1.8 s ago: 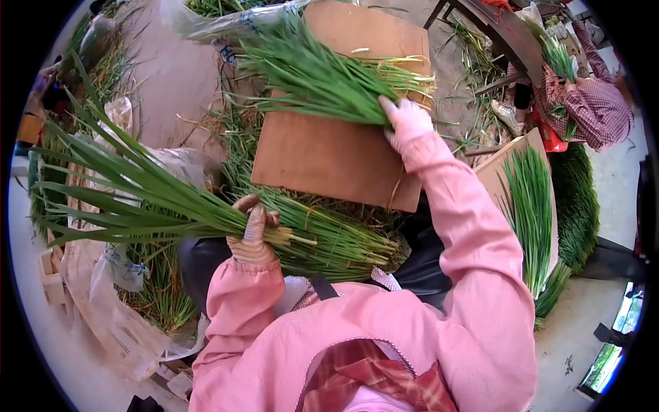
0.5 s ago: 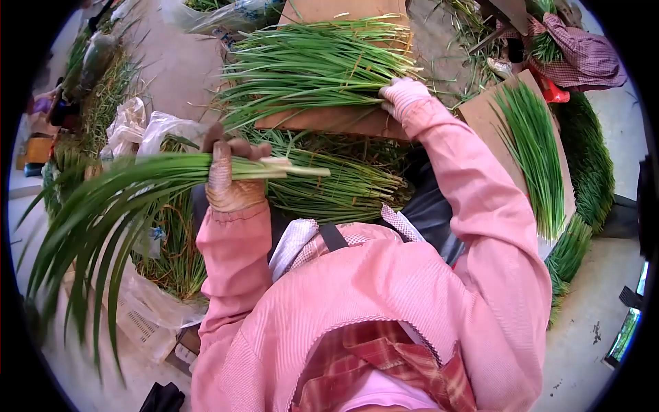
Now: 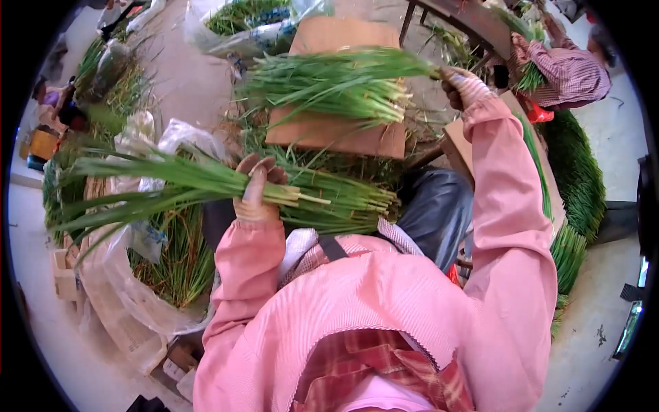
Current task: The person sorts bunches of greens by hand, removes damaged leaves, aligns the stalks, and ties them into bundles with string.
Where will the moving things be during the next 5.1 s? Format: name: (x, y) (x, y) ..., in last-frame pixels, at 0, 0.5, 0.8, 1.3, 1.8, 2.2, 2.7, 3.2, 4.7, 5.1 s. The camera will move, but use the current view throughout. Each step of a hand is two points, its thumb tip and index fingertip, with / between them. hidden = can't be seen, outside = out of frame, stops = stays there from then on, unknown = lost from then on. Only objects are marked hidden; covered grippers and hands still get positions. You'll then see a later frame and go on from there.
bunch of cleaned green stalks: (191, 183) (209, 157) (183, 169) (286, 126) (266, 118) (184, 114) (290, 135) (212, 112) (270, 129) (250, 110)
left hand: (260, 170)/(251, 157) (275, 172)/(270, 161) (262, 160)/(254, 145) (308, 139)/(313, 152) (305, 147)/(307, 144) (236, 124)/(242, 120) (320, 150)/(320, 161) (263, 115)/(261, 125) (316, 124)/(317, 129) (293, 118)/(290, 118)
right hand: (441, 67)/(437, 73) (411, 52)/(406, 53) (399, 70)/(393, 66) (350, 186)/(338, 161) (323, 184)/(313, 155) (376, 208)/(375, 192) (346, 177)/(345, 180) (373, 196)/(375, 187) (417, 142)/(404, 136) (360, 153)/(361, 144)

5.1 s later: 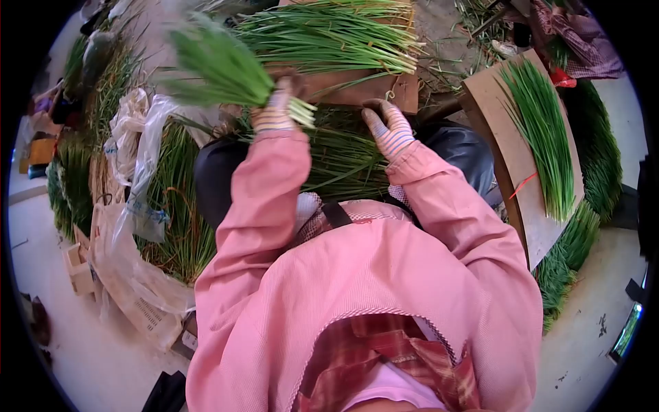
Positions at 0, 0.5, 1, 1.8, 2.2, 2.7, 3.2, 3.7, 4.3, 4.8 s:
bunch of cleaned green stalks: (232, 72) (221, 89) (209, 98) (275, 109) (218, 105) (203, 112) (191, 117) (177, 135) (212, 128) (276, 114)
left hand: (283, 75)/(281, 75) (249, 90)/(259, 77) (249, 91)/(258, 99) (319, 128)/(322, 138) (279, 116)/(280, 124) (251, 157)/(260, 142) (212, 129)/(224, 115) (228, 121)/(227, 110) (276, 117)/(278, 113) (327, 136)/(328, 134)
right hand: (365, 109)/(365, 99) (400, 62)/(400, 53) (433, 40)/(433, 35) (333, 149)/(333, 142) (355, 165)/(359, 153) (304, 121)/(304, 93) (405, 79)/(406, 64) (442, 29)/(436, 20) (414, 38)/(421, 25) (348, 161)/(347, 147)

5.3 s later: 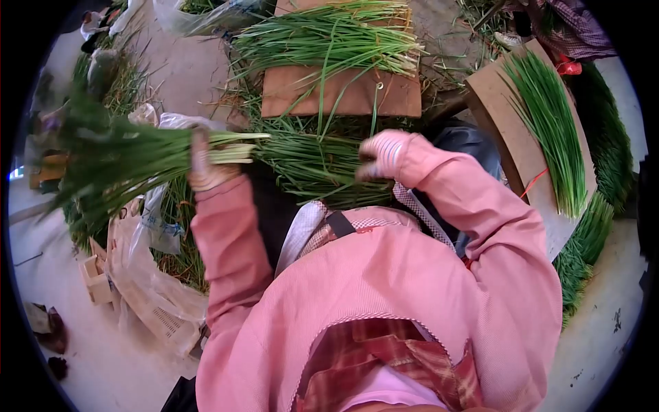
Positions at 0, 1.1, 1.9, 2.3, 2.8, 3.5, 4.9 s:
bunch of cleaned green stalks: (139, 157) (210, 104) (177, 154) (188, 150) (262, 129) (235, 144) (130, 204)
left hand: (197, 136)/(202, 132) (254, 108)/(259, 100) (247, 136)/(242, 124) (248, 138)/(250, 129) (319, 132)/(324, 135) (298, 179)/(293, 161) (158, 183)/(158, 155)
right hand: (365, 172)/(369, 157) (395, 69)/(396, 62) outside outside (339, 168)/(334, 147) (301, 145)/(293, 110) (371, 142)/(375, 137)

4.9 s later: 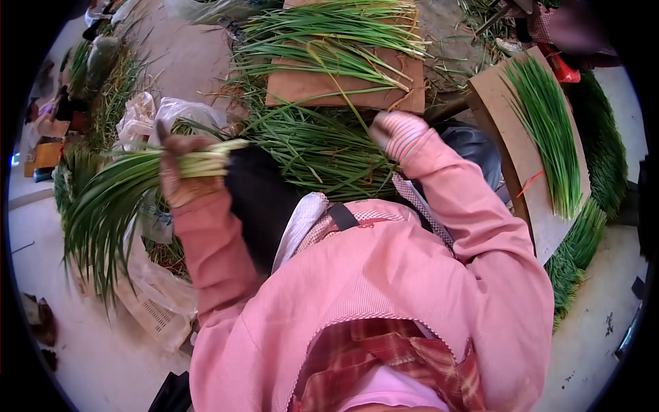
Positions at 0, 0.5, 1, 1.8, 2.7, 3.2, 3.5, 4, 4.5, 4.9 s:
bunch of cleaned green stalks: (129, 180) (164, 150) (195, 141) (274, 106) (259, 97) (185, 111) (245, 91) (265, 111) (108, 161) (217, 111)
left hand: (161, 159)/(163, 131) (243, 132)/(226, 122) (265, 131)/(267, 123) (337, 131)/(334, 136) (313, 114)/(307, 115) (243, 104)/(243, 108) (289, 106)/(299, 109) (316, 133)/(308, 130) (163, 119)/(163, 106) (264, 112)/(260, 104)
right hand: (376, 134)/(380, 129) (413, 19)/(410, 8) (441, 50)/(439, 41) (350, 146)/(350, 140) (336, 133)/(334, 127) (382, 166)/(381, 160) (337, 143)/(332, 132) (329, 149)/(328, 147) (377, 128)/(380, 122) (390, 78)/(393, 66)

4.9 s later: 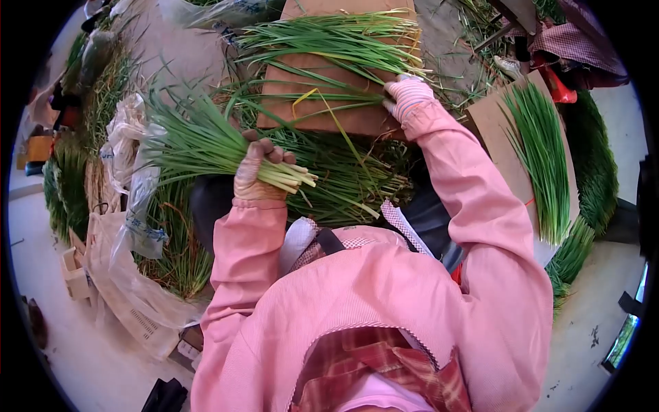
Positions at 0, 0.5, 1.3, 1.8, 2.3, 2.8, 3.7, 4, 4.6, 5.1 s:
bunch of cleaned green stalks: (206, 142) (198, 151) (182, 142) (251, 138) (196, 154) (225, 152) (196, 133) (185, 134) (203, 128) (193, 132)
left hand: (256, 145)/(252, 134) (253, 145)/(254, 138) (277, 142)/(270, 134) (316, 149)/(313, 144) (255, 139)/(255, 141) (284, 162)/(285, 154) (257, 136)/(245, 126) (252, 133)/(244, 126) (258, 135)/(258, 127) (257, 137)/(258, 125)
right hand: (387, 104)/(391, 91) (432, 45)/(431, 45) (392, 89)/(398, 78) (378, 105)/(381, 115) (360, 148)/(370, 132) (424, 102)/(420, 95) (378, 89)/(380, 80) (382, 80)/(386, 75) (387, 76)/(388, 63) (396, 52)/(400, 39)

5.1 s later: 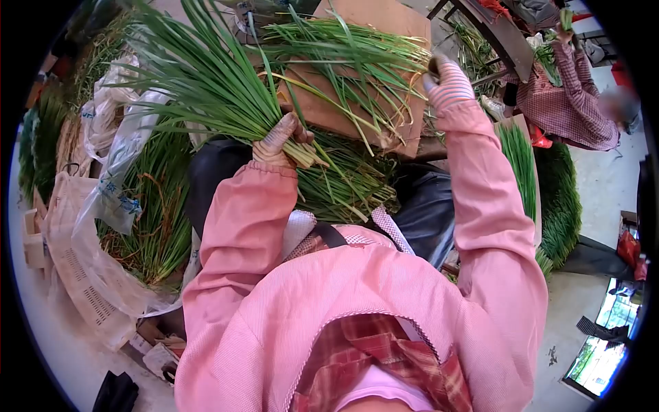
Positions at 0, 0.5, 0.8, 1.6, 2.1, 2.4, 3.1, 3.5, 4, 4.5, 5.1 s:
bunch of cleaned green stalks: (221, 93) (234, 101) (263, 99) (228, 91) (228, 81) (221, 74) (205, 101) (222, 87) (258, 83) (457, 12) (352, 29)
loose pile of untrimmed greens: (350, 57) (350, 57) (350, 57) (354, 56) (365, 34) (339, 36) (328, 166) hidden hidden hidden hidden
left hand: (290, 116)/(289, 106) (294, 115)/(292, 110) (318, 129)/(315, 127) (270, 114)/(270, 90) (284, 111)/(274, 90) (288, 115)/(278, 90) (271, 118)/(259, 99) (292, 122)/(280, 102) (309, 133)/(301, 113) (382, 72)/(393, 71) (362, 71)/(364, 60)
right hand: (421, 76)/(427, 66) (498, 43)/(492, 42) (336, 155)/(334, 136) (394, 95)/(403, 77) (385, 89)/(383, 74) (381, 46)/(387, 27) (355, 203)/(343, 179) (394, 44)/(408, 36) (324, 145)/(305, 99) (443, 56)/(465, 35) (403, 81)/(428, 30)

